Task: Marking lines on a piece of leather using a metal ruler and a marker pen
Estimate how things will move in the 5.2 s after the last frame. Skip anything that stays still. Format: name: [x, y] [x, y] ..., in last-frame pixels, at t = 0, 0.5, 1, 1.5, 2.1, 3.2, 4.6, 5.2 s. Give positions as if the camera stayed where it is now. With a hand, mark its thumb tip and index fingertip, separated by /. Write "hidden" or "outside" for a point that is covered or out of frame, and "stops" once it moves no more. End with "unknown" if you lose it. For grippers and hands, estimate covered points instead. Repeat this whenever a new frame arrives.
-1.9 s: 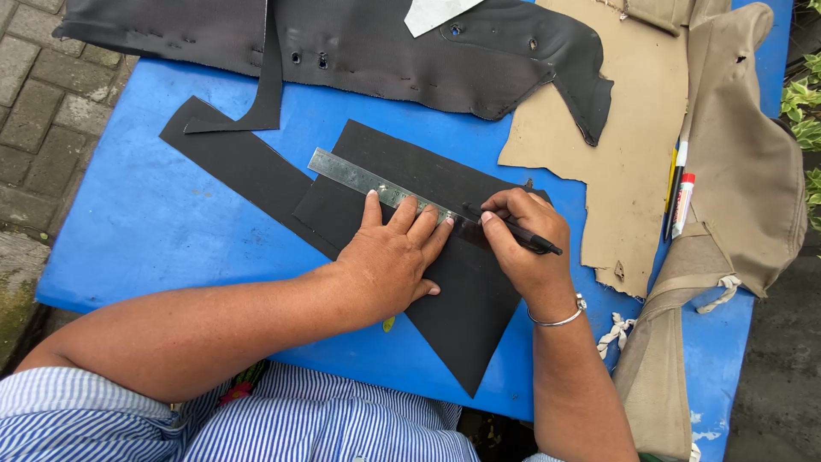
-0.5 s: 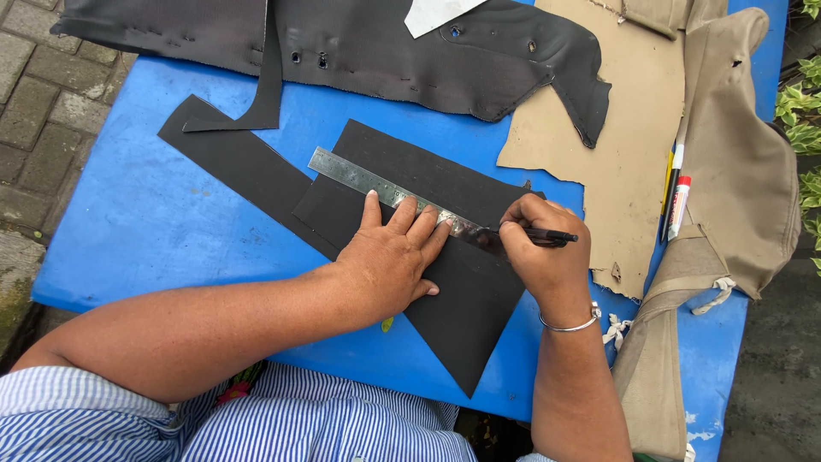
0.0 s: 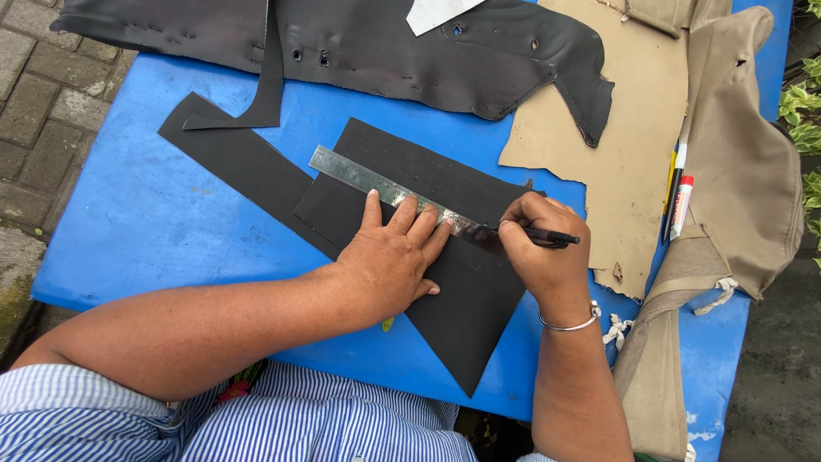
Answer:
metal ruler: [427, 209] [427, 213] [424, 216] [396, 205] [422, 215] [409, 211] [401, 217] [437, 211]
black pen: [536, 234] [527, 234] [527, 236] [452, 216] [501, 224] [464, 223] [457, 224] [515, 211]
left hand: [435, 287]/[445, 227] [432, 288]/[444, 231] [432, 291]/[444, 236] [430, 291]/[442, 238] [428, 293]/[443, 237] [434, 292]/[450, 228] [427, 303]/[441, 247] [436, 286]/[448, 227]
right hand: [509, 224]/[504, 227] [501, 222]/[497, 224] [497, 223]/[494, 223] [421, 206]/[421, 197] [469, 212]/[465, 213] [439, 221]/[436, 210] [433, 213]/[426, 211] [499, 196]/[493, 198]

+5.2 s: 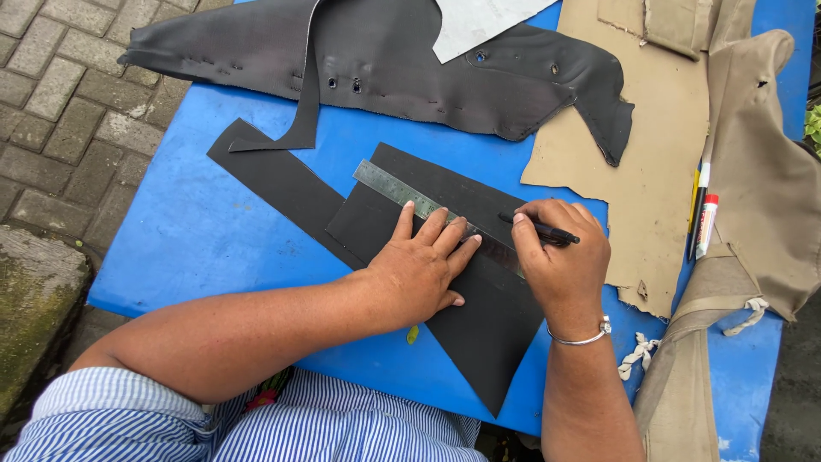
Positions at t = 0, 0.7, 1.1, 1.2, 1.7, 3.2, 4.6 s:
metal ruler: [462, 227] [458, 199] [436, 190] [428, 185] [462, 202] [507, 223] [509, 224]
black pen: [540, 228] [542, 222] [461, 159] [441, 145] [545, 168] [415, 165] [425, 163]
angular black leather piece: [464, 278] [462, 256] stops
left hand: [461, 301]/[473, 243] [465, 281]/[467, 208] [469, 285]/[467, 212] [471, 285]/[471, 209] [467, 284]/[464, 209] [477, 286]/[467, 223] [473, 287]/[465, 219]
right hand: [524, 214]/[518, 215] [524, 207]/[524, 207] [438, 160]/[440, 155] [419, 147]/[418, 142] [528, 173]/[527, 178] [404, 167]/[398, 150] [411, 162]/[400, 150]

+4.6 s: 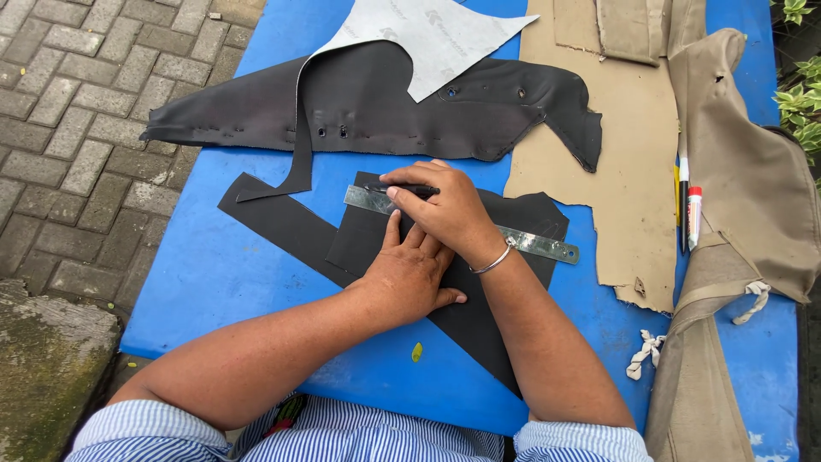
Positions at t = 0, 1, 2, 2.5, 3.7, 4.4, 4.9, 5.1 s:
metal ruler: [494, 235] [461, 222] stops
black pen: [405, 189] [545, 185] [535, 186] [452, 190] [570, 190] [478, 188] [515, 180] [451, 189]
right hand: [392, 189]/[382, 180] [528, 198]/[523, 196] [522, 198]/[521, 198] [440, 193]/[431, 190] [562, 202]/[564, 202] [466, 197]/[456, 192] [497, 187]/[492, 184] [439, 193]/[425, 186]

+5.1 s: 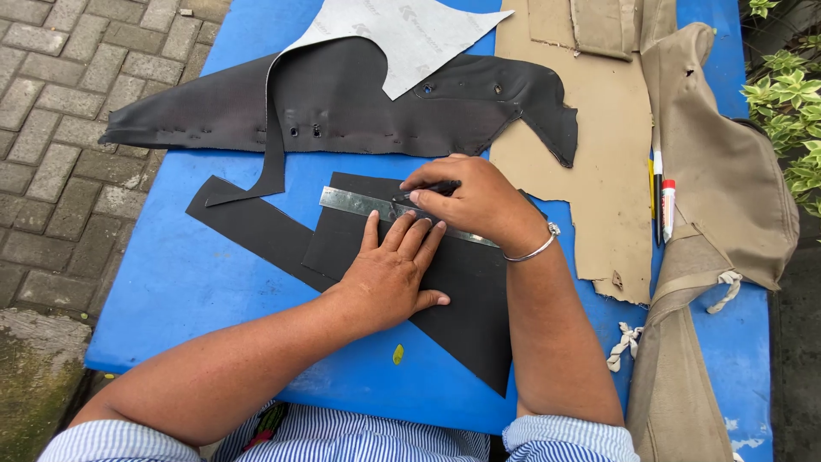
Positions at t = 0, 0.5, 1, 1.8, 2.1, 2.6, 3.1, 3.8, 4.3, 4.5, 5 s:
black pen: [428, 190] [462, 173] [468, 185] [509, 215] [465, 226] [491, 226] [488, 226] [507, 231] [514, 231] [481, 231] [492, 228]
right hand: [416, 194]/[403, 187] [445, 179]/[434, 173] [453, 190]/[448, 190] [483, 205]/[476, 202] [445, 216]/[445, 210] [472, 211]/[470, 211] [468, 214]/[465, 218] [484, 221]/[483, 222] [492, 222]/[493, 226] [459, 224]/[457, 218] [470, 221]/[468, 216]

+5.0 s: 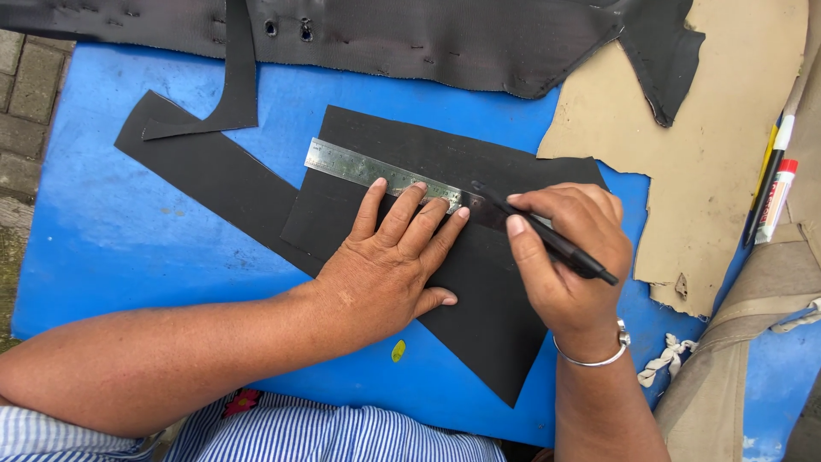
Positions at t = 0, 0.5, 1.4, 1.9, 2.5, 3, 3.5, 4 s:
black pen: [546, 234] [551, 238] [551, 243] [532, 249] [513, 246] [508, 250] stops
left hand: [457, 303]/[466, 211] [455, 304]/[462, 210] [450, 299]/[453, 214] [449, 292]/[455, 208] [450, 299]/[455, 211] [448, 299]/[449, 215] [450, 293]/[455, 208] [450, 294]/[455, 208]
right hand: [515, 217]/[513, 206] [518, 216]/[516, 205] [525, 217]/[520, 213] [508, 225]/[503, 219] [487, 227]/[482, 222] [484, 225]/[480, 219] [487, 229]/[484, 226] [485, 230]/[479, 227]

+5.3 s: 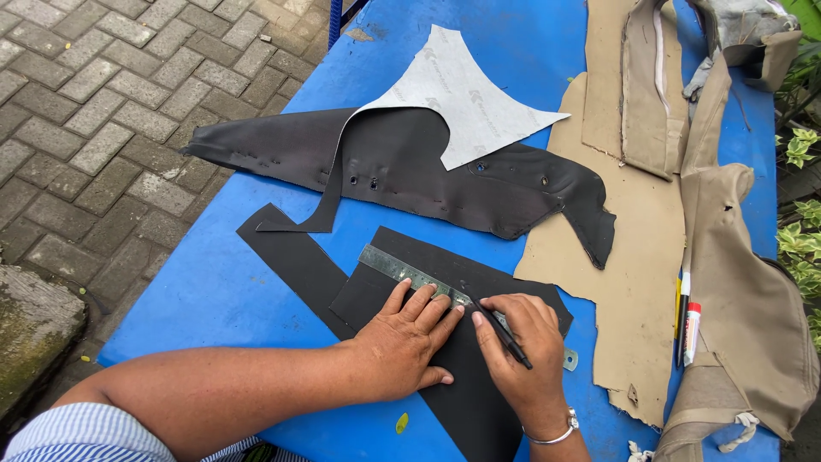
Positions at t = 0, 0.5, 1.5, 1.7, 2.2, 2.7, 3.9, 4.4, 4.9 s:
black pen: [499, 331] [485, 330] [515, 328] [546, 332] [545, 334] [541, 334] [532, 337] [539, 337] [524, 337]
right hand: [478, 317]/[482, 305] [464, 323]/[467, 303] [500, 313]/[495, 312] [534, 322]/[530, 326] [531, 325]/[528, 329] [527, 321]/[523, 323] [518, 320]/[517, 325] [524, 318]/[521, 325] [509, 318]/[509, 322]

